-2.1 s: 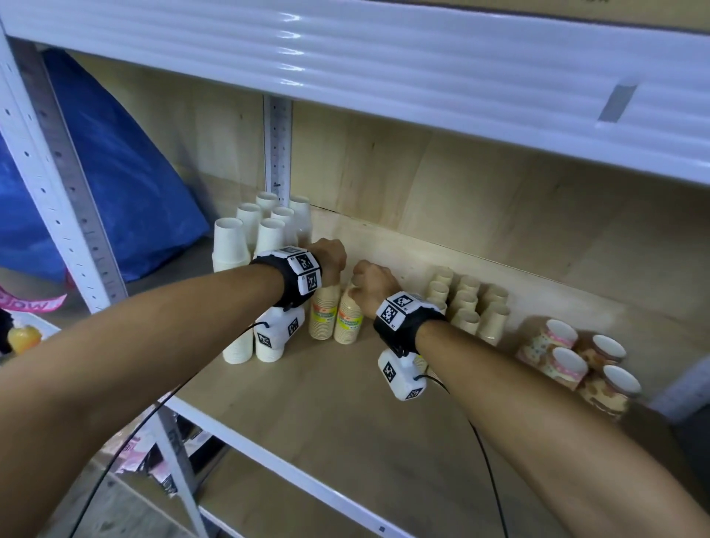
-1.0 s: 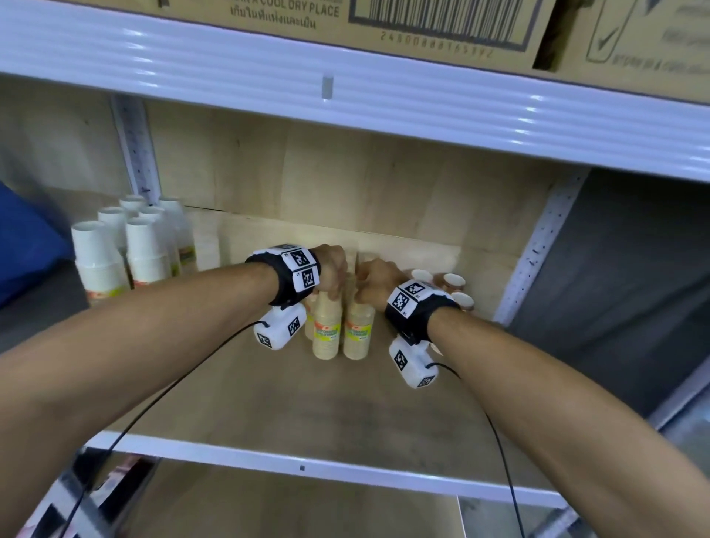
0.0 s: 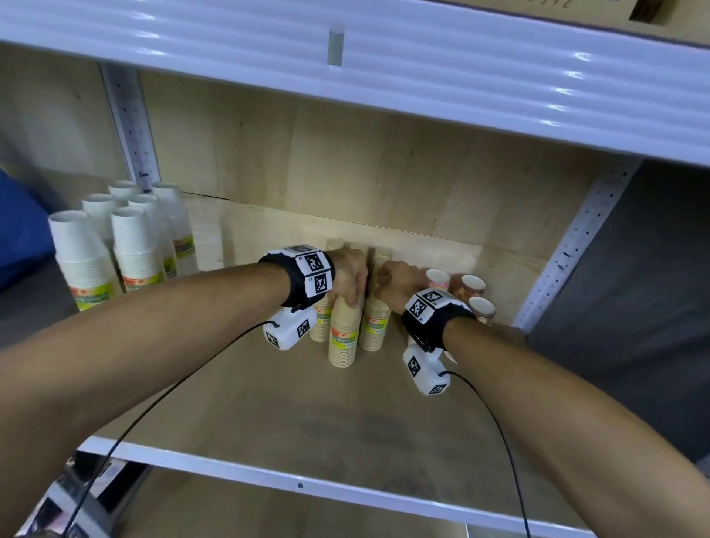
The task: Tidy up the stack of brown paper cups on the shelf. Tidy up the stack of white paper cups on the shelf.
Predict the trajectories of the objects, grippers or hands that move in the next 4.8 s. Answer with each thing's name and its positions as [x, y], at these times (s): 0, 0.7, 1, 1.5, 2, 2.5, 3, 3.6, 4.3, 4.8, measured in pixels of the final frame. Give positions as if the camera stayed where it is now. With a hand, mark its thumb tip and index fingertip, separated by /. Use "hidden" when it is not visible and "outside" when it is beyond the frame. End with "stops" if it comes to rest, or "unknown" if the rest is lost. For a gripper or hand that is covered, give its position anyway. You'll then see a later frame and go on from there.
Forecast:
stack of white paper cups: [88, 272] [88, 272] [88, 272] [88, 272] [40, 312] [68, 311] [175, 269] [215, 229] [211, 222] [199, 216]
stack of white paper cups: [138, 257] [138, 257] [138, 257] [90, 301] [89, 301] [121, 303] [218, 270] [253, 235] stops
left hand: [356, 305]/[360, 295] [326, 256]/[322, 241] [233, 212]/[230, 198] [88, 203]/[81, 187] [93, 226]/[88, 217] [123, 225]/[129, 211] [219, 203]/[224, 191] [252, 187]/[262, 176] [261, 189]/[265, 165] [256, 178]/[259, 150]
right hand: [380, 286]/[379, 280] [345, 251]/[349, 239] [268, 233]/[272, 221] [134, 219]/[146, 198] [108, 230]/[129, 214] [140, 230]/[165, 217] [232, 214]/[255, 201] [273, 201]/[296, 190] [281, 195]/[296, 183] [285, 192]/[301, 171]

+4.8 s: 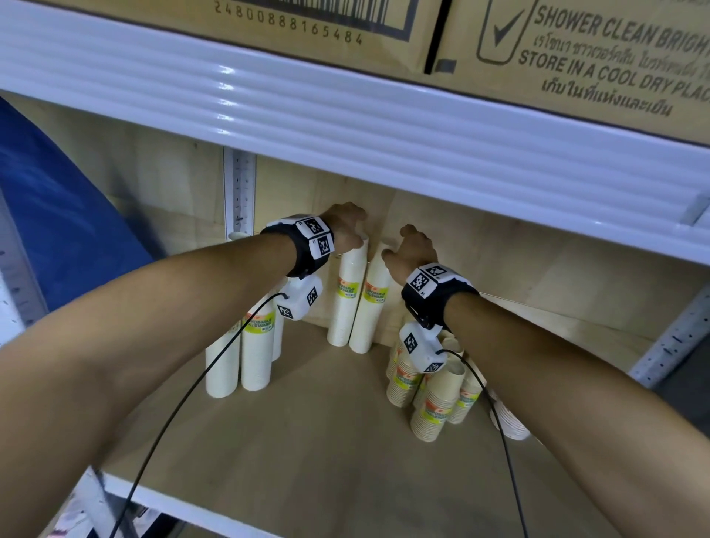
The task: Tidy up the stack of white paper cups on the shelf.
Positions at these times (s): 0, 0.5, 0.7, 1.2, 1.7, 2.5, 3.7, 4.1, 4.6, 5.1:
stack of white paper cups: [347, 293] [357, 351] stops
stack of white paper cups: [373, 298] [388, 279] stops
stack of white paper cups: [223, 357] [223, 357] [223, 357] [217, 340] [216, 338] [300, 328] [340, 305] [340, 306] [360, 247] [360, 247]
stack of white paper cups: [259, 337] [259, 337] [259, 337] [256, 331] [254, 333] [334, 338] [364, 312] [363, 312] [353, 329] [353, 329]
stack of white paper cups: [237, 326] [237, 326] [237, 326] [237, 326] [237, 326] [237, 326] [237, 326] [237, 326] [237, 326] [239, 304]
stack of white paper cups: [277, 333] [277, 333] [277, 333] [277, 333] [277, 333] [277, 333] [277, 333] [277, 333] [277, 333] [262, 307]
left hand: [362, 237]/[363, 208] [316, 209]/[312, 189] [273, 207]/[269, 189] [236, 252]/[219, 231] [236, 269]/[226, 251] [319, 260]/[311, 246] [360, 257]/[357, 242] [360, 260]/[357, 242] [338, 219]/[334, 203] [259, 227]/[248, 210]
right hand: [388, 252]/[402, 231] [341, 240]/[352, 222] [303, 244]/[314, 227] [255, 261]/[268, 253] [246, 273]/[260, 254] [328, 267]/[346, 259] [370, 262]/[389, 249] [366, 256]/[387, 246] [346, 233]/[363, 219] [266, 243]/[285, 217]

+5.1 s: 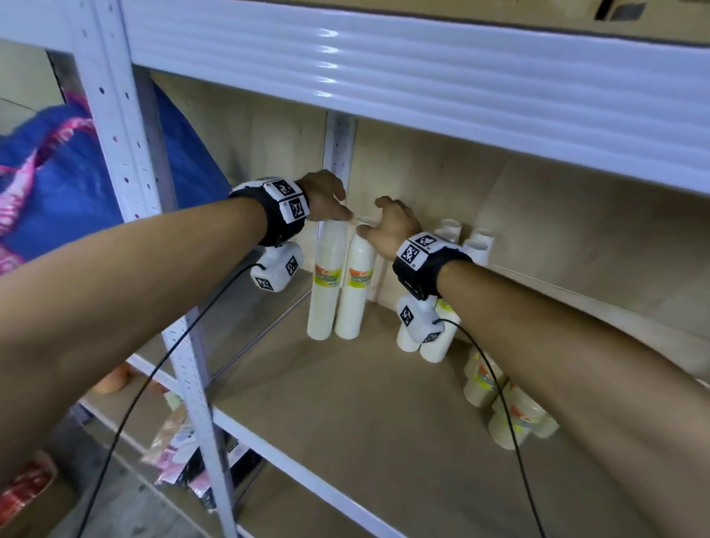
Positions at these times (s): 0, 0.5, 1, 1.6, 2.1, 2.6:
stack of white paper cups: [326, 281] [327, 284] [353, 291] [409, 303] [414, 305] [413, 307]
stack of white paper cups: [357, 282] [357, 285] [388, 306] [451, 327] stops
left hand: [354, 208]/[344, 192] [348, 237]/[343, 216] [378, 244]/[376, 228] [438, 261]/[440, 245] [441, 263]/[446, 244] [443, 260]/[449, 241]
right hand: [359, 224]/[378, 200] [356, 239]/[369, 221] [385, 248]/[405, 230] [451, 263]/[473, 242] [448, 269]/[475, 248] [450, 260]/[476, 246]

